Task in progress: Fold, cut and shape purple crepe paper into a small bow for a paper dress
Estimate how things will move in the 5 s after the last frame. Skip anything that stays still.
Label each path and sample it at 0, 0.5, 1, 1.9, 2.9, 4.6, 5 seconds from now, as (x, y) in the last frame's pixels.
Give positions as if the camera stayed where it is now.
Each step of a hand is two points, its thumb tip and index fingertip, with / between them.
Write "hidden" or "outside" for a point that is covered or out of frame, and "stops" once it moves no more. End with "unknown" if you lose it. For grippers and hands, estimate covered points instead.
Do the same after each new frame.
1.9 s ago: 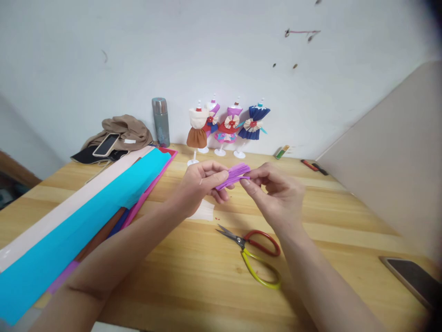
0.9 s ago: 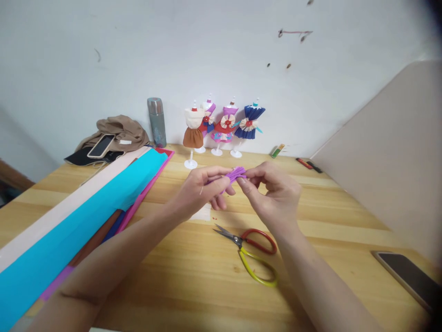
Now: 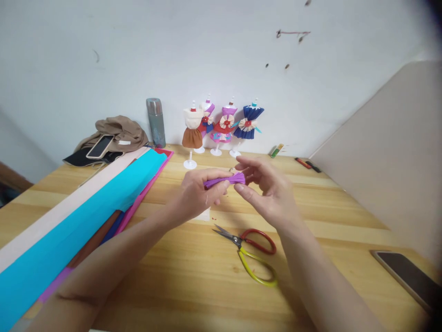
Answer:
pleated purple crepe paper: (226, 180) (228, 185) (229, 171) (219, 171) (218, 172) (225, 198) (221, 191)
red and yellow handled scissors: (243, 246) (243, 246) (243, 246) (243, 246) (243, 246) hidden (250, 228)
left hand: (230, 184)/(239, 180) (230, 188)/(240, 186) (236, 186)/(233, 184) (228, 179)/(222, 185) (226, 183)/(221, 186) (218, 203)/(218, 214) (225, 199)/(219, 203)
right hand: (233, 183)/(235, 162) (232, 185)/(242, 189) (234, 179)/(241, 184) (228, 183)/(231, 190) (226, 199)/(227, 200) unknown

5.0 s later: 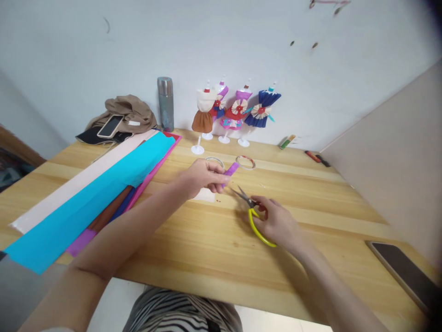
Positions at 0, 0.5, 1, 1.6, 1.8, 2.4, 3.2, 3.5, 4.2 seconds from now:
pleated purple crepe paper: (230, 172) (233, 176) (238, 181) (227, 171) (225, 167) (225, 166) (226, 173) (232, 183) (236, 181)
left hand: (234, 180)/(227, 183) (239, 172)/(233, 178) (243, 176)/(238, 184) (230, 169)/(232, 172) (228, 164)/(232, 167) (233, 171)/(222, 178) (230, 160)/(225, 143) (239, 186)/(228, 197) (247, 183)/(234, 202)
right hand: (247, 213)/(249, 200) (240, 201)/(245, 178) (232, 201)/(243, 186) (230, 185)/(229, 182) (229, 180)/(227, 181) (234, 174)/(231, 178) (238, 176)/(236, 181) (238, 181)/(234, 188) (240, 182)/(233, 176)

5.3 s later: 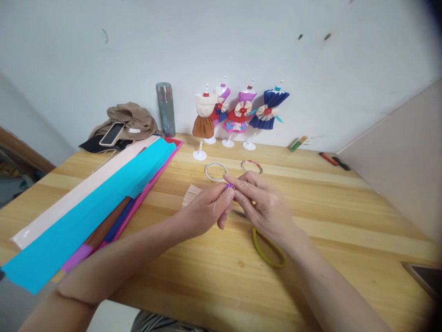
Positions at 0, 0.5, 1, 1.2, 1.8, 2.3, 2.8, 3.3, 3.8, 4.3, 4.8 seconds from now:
pleated purple crepe paper: (230, 187) (229, 191) (225, 211) (226, 186) (220, 184) (220, 184) (223, 185) (222, 180) (220, 178) (230, 182) (226, 188)
left hand: (233, 189)/(226, 210) (235, 193)/(229, 210) (240, 187)/(233, 214) (218, 162)/(230, 182) (236, 191)/(227, 195) (230, 187)/(223, 193) (234, 189)/(223, 200) (235, 192)/(227, 198) (232, 189)/(226, 198) unknown
right hand: (236, 190)/(218, 178) (235, 191)/(216, 181) (234, 190)/(229, 194) (245, 180)/(244, 187) (238, 188)/(236, 191) (239, 191)/(237, 192) (234, 194)/(231, 193) (231, 191)/(233, 194) (228, 191)/(228, 194) (227, 198)/(223, 184) (228, 200)/(234, 176)

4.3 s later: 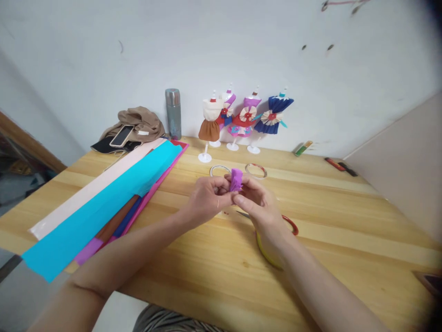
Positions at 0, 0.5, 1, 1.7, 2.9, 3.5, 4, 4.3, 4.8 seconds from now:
pleated purple crepe paper: (236, 181) (233, 187) (229, 189) (216, 211) (208, 226) (207, 230) stops
right hand: (233, 195)/(229, 183) (234, 197)/(241, 175) (231, 197)/(233, 190) (215, 216)/(218, 211) (212, 236)/(211, 221) (209, 239)/(214, 233) (210, 237)/(213, 225) (208, 238)/(213, 219) (208, 240)/(212, 222)

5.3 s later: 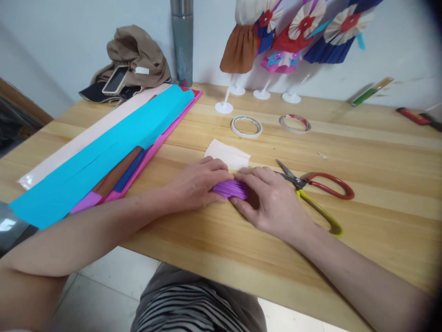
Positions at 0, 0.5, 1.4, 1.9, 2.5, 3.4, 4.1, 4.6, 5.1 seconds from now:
left hand: (225, 197)/(229, 185) (224, 185)/(229, 189) (227, 192)/(227, 193) (225, 189)/(225, 194) (226, 194)/(224, 190) (225, 193)/(222, 194) (223, 194)/(219, 194) stops
right hand: (234, 196)/(233, 182) (243, 195)/(232, 197) (233, 197)/(233, 185) (234, 193)/(238, 195) (236, 193)/(236, 194) (234, 195)/(236, 196) (253, 201)/(233, 188) (242, 203)/(232, 187) (240, 197)/(239, 200)

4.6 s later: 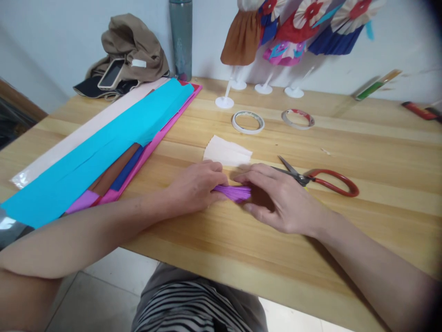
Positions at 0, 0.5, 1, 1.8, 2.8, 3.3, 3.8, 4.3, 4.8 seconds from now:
pleated purple crepe paper: (233, 192) (231, 193) (233, 191) (398, 78) (375, 66) (395, 57) (390, 56) (388, 52) (410, 34)
left hand: (225, 193)/(221, 193) (227, 191)/(219, 195) (230, 188)/(223, 195) (375, 68)/(346, 92) (355, 85)/(330, 89) (359, 75)/(326, 89) (374, 74)/(370, 69) (378, 74)/(396, 56) (399, 62)/(375, 61)
right hand: (244, 202)/(234, 185) (241, 195)/(241, 198) (242, 191)/(244, 197) unknown

